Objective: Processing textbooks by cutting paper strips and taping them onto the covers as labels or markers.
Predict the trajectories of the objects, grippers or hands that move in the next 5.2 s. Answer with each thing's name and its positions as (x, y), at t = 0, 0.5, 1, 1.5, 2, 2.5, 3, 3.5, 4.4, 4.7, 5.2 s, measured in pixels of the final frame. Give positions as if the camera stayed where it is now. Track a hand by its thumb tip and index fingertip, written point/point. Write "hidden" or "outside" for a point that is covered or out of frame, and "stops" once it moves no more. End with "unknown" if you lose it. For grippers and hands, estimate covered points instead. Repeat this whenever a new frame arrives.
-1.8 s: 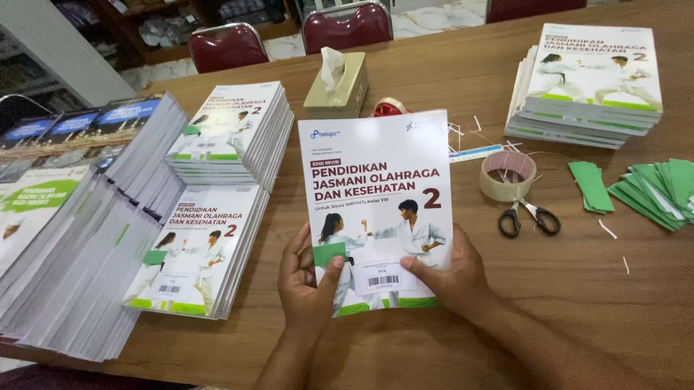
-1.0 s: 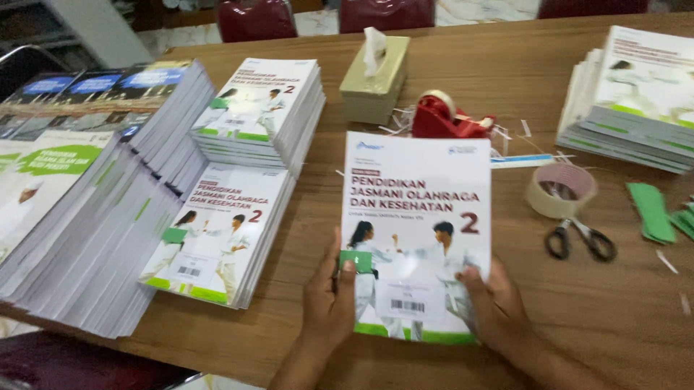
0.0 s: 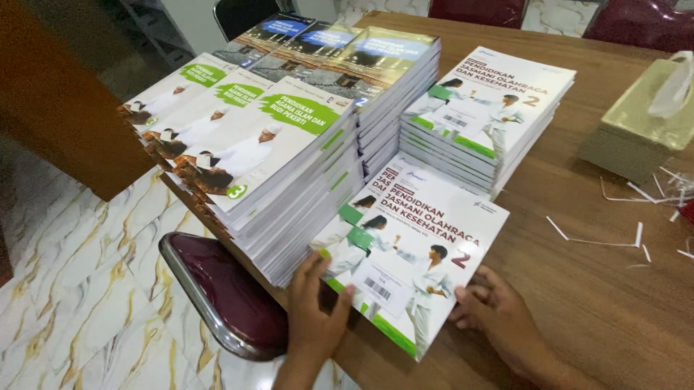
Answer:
white sports textbook with green label and barcode: (412, 256) (411, 243) (401, 227) (393, 220) (526, 218) stops
left hand: (350, 288)/(331, 261) (360, 301)/(348, 280) (346, 296)/(324, 268) (362, 305)/(334, 276) (427, 346)/(430, 332) outside outside outside outside/(581, 365) (528, 375)/(554, 363) outside
right hand: (462, 290)/(462, 271) (445, 331)/(447, 318) (432, 311)/(452, 253) (415, 311)/(427, 236) (469, 310)/(486, 269) outside outside outside outside outside outside

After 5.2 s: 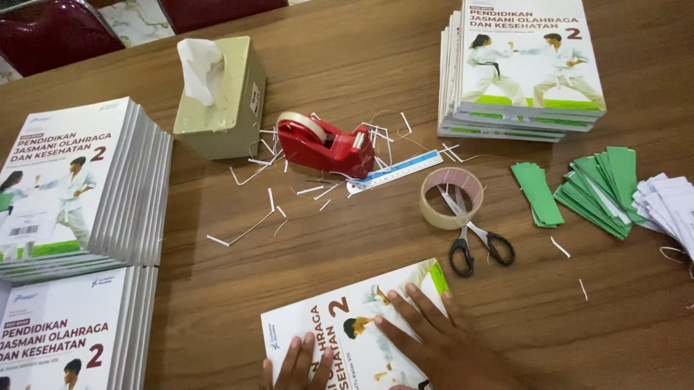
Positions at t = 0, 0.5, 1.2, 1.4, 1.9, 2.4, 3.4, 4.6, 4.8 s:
white sports textbook: (363, 338) (395, 313) (420, 280) stops
green paper strip: (537, 194) (537, 194) (537, 194) (537, 194) (544, 192) (553, 192) (523, 204) (526, 201) (520, 196)
left hand: (330, 359)/(327, 349) (387, 375)/(362, 300) (580, 287)/(581, 242) (585, 267)/(584, 242) (555, 246)/(544, 209) (549, 248)/(539, 210) (531, 201)/(523, 212) (543, 203)/(531, 211) (536, 204)/(524, 211)
right hand: (390, 385)/(378, 321) (424, 337)/(418, 270) (629, 197)/(636, 188) (571, 213)/(579, 196) (561, 214)/(571, 199) (577, 209)/(589, 203) (541, 231)/(533, 222) (544, 230)/(542, 215) (560, 219)/(554, 208)

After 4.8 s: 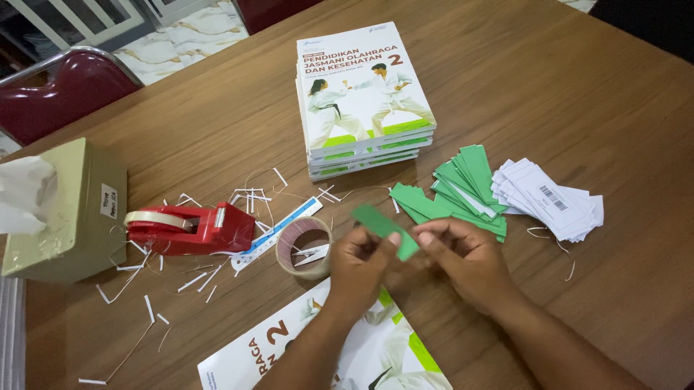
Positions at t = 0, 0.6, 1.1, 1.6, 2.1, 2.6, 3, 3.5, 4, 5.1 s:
green paper strip: (385, 231) (312, 216) (305, 232) (305, 227) (309, 226) (312, 226) (311, 225) (309, 226) (312, 226) (356, 222)
black-handled scissors: (322, 251) (351, 244) (368, 205) (359, 249) (363, 249) (363, 243) (362, 242) (362, 242) (368, 240) (407, 221)
left hand: (396, 238)/(389, 246) (327, 219)/(328, 230) (320, 212)/(316, 217) (332, 222)/(331, 215) (337, 225)/(337, 224) (339, 223)/(340, 221) (339, 223)/(339, 221) (339, 223)/(337, 221) (340, 223)/(337, 219) (339, 225)/(349, 223)
right hand: (422, 244)/(416, 234) (365, 252)/(364, 239) (376, 238)/(381, 215) (350, 282)/(363, 272) (353, 280)/(364, 271) (354, 276)/(365, 269) (355, 274)/(367, 270) (354, 275)/(368, 272) (361, 271)/(373, 271) (376, 254)/(385, 241)

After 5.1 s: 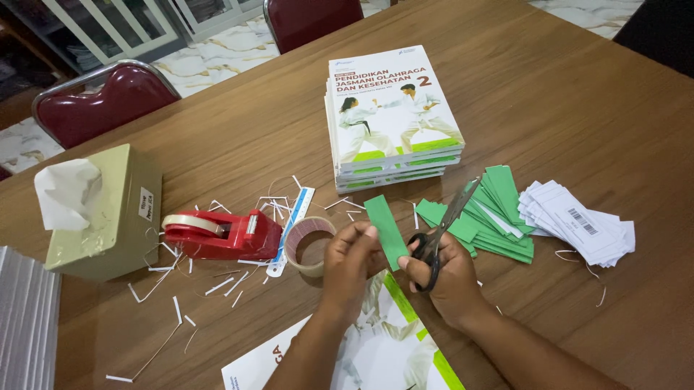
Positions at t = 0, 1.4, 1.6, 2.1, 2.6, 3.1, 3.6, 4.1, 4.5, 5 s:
green paper strip: (387, 232) (362, 213) (362, 209) (353, 201) stops
black-handled scissors: (439, 233) (411, 243) (396, 257) (393, 265) stops
left hand: (371, 233)/(380, 232) (374, 229)/(364, 210) (378, 234)/(366, 209) (370, 236)/(357, 201) stops
right hand: (405, 264)/(414, 252) (397, 272)/(403, 265) (389, 288)/(395, 275) (385, 297)/(398, 289) (391, 301)/(391, 291) stops

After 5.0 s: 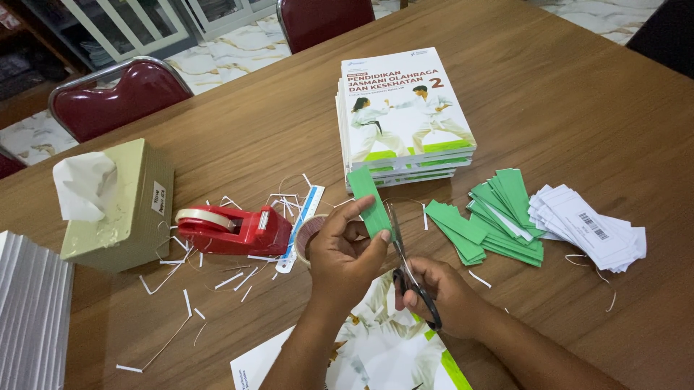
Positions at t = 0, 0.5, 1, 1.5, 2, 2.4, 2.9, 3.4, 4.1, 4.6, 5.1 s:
green paper strip: (370, 204) (369, 203) (368, 201) (368, 200) (378, 206) (378, 206) (375, 205) (373, 204) (385, 210) (382, 210) (375, 223)
left hand: (384, 238)/(372, 201) (383, 238)/(372, 201) (384, 236)/(373, 200) (384, 235)/(373, 201) (392, 241)/(382, 204) (391, 237)/(383, 205) (389, 235)/(381, 204) (388, 236)/(378, 204) (395, 242)/(388, 209) (397, 242)/(387, 209) (381, 228)/(377, 209)

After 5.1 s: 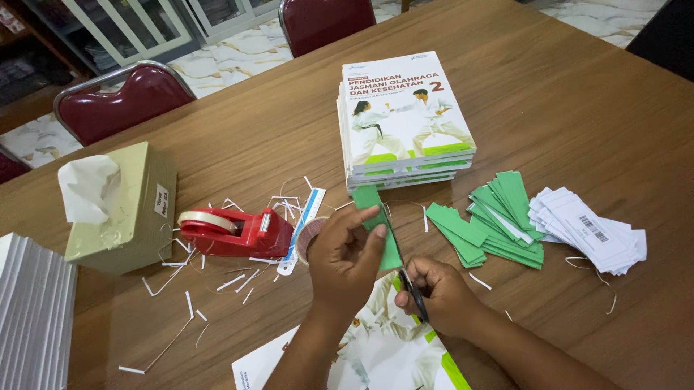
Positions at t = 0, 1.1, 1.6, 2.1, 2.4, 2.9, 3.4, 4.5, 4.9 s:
green paper strip: (376, 227) (393, 240) (393, 241) (391, 240) (391, 241) (391, 241) (363, 228) outside outside
black-handled scissors: (403, 268) (411, 267) (412, 268) (410, 266) (410, 266) (411, 266) (418, 246) (381, 255) (377, 259)
left hand: (382, 233)/(378, 214) (395, 246)/(390, 217) (396, 247)/(389, 216) (393, 247)/(387, 217) (395, 246)/(387, 217) (394, 247)/(389, 218) (366, 233)/(354, 204) outside outside/(264, 384)
right hand: (396, 301)/(412, 293) (398, 296)/(409, 290) (401, 298)/(408, 290) (398, 296)/(410, 292) (396, 296)/(411, 292) (395, 297)/(410, 292) (403, 274)/(405, 240) (415, 273)/(418, 260) (358, 321)/(349, 298)

